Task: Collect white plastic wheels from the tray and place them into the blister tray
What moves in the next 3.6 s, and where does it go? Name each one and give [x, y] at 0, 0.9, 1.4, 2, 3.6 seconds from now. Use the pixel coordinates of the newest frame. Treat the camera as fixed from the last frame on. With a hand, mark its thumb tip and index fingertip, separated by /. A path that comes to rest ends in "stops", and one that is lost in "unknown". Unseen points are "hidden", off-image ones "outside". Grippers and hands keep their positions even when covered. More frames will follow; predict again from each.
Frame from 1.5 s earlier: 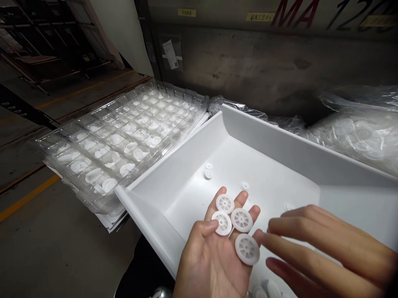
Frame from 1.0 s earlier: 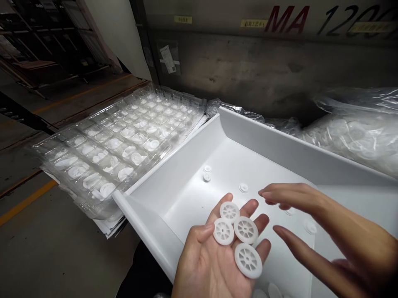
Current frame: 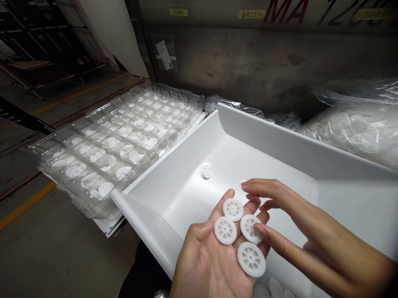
bunch of four white plastic wheels: [240, 233] [235, 227] [239, 233] hidden [271, 234]
left hand: [210, 215]/[232, 191] [204, 211]/[225, 192] [203, 208]/[230, 190] [217, 212]/[250, 201] [232, 214]/[243, 209]
right hand: [266, 235]/[243, 194] [253, 226]/[244, 187] outside/[255, 197] [244, 297]/[218, 242] [282, 199]/[232, 192]

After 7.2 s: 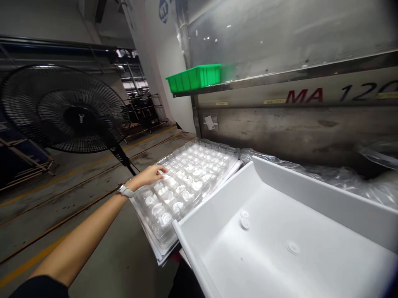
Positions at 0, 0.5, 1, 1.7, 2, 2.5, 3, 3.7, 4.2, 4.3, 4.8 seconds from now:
small white plastic wheel: [244, 214] [244, 214] [244, 214] [244, 214] [244, 214] [244, 214] [244, 214] [244, 214] [227, 245] [229, 246] [237, 245]
small white plastic wheel: [294, 248] [294, 248] [294, 248] [294, 248] [294, 248] [294, 248] [294, 248] [294, 248] [265, 281] [263, 276] [267, 278]
white plastic wheel: outside outside outside [331, 272] [315, 262] [293, 248] [292, 251] [291, 257] hidden hidden hidden
left hand: [167, 174]/[165, 173] [244, 229]/[253, 220] [247, 228]/[249, 222] [260, 238]/[260, 233] [265, 242]/[263, 237] [264, 249]/[260, 236] [259, 240]/[259, 231] [271, 250]/[267, 252] [241, 250]/[234, 237] [235, 249]/[232, 238] [243, 252]/[238, 246]

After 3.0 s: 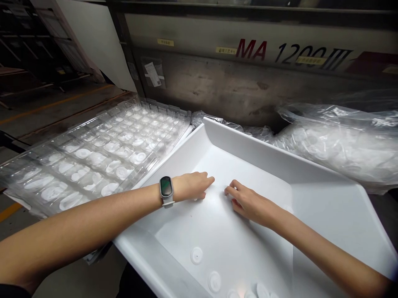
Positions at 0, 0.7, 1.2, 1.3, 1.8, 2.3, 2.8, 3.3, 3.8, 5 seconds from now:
large white plastic wheel: hidden hidden hidden hidden hidden hidden hidden [172, 274] [209, 274] [206, 272]
small white plastic wheel: [196, 177] [196, 177] [178, 210] [180, 210] [188, 206] [182, 200] [185, 211] [187, 223] hidden [211, 225]
small white plastic wheel: [221, 190] [221, 190] [210, 224] [209, 221] [212, 220] [211, 226] [203, 217] [205, 224] [236, 222] hidden
white plastic wheel: [231, 197] [229, 204] hidden hidden hidden hidden hidden hidden [256, 239] [243, 235]
left hand: [207, 196]/[207, 188] [215, 203]/[212, 204] [191, 211]/[185, 201] [185, 212]/[183, 203] [193, 212]/[189, 208] [190, 205]/[186, 211] [168, 241]/[171, 257] [177, 233]/[179, 220] [206, 226]/[220, 209] [204, 220]/[213, 204]
right hand: [231, 203]/[227, 198] [219, 194]/[220, 203] [215, 227]/[220, 233] [212, 229]/[218, 232] [214, 229]/[219, 228] [211, 234]/[214, 232] [208, 225]/[205, 218] [209, 234]/[211, 234] [233, 227]/[231, 219] [231, 239]/[219, 231]

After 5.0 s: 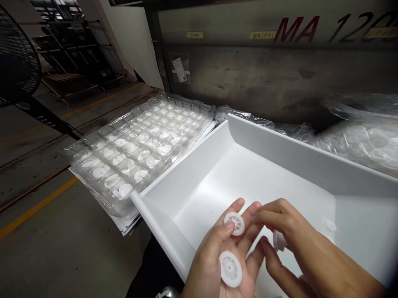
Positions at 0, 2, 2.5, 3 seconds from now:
large white plastic wheel: [230, 268] [225, 267] [223, 267] [263, 263]
small white plastic wheel: [234, 223] [229, 220] [226, 219] [240, 229]
white plastic wheel: [279, 240] hidden hidden [256, 227]
left hand: [229, 217]/[238, 202] [215, 217]/[234, 197] [214, 215]/[234, 196] [226, 218]/[249, 204]

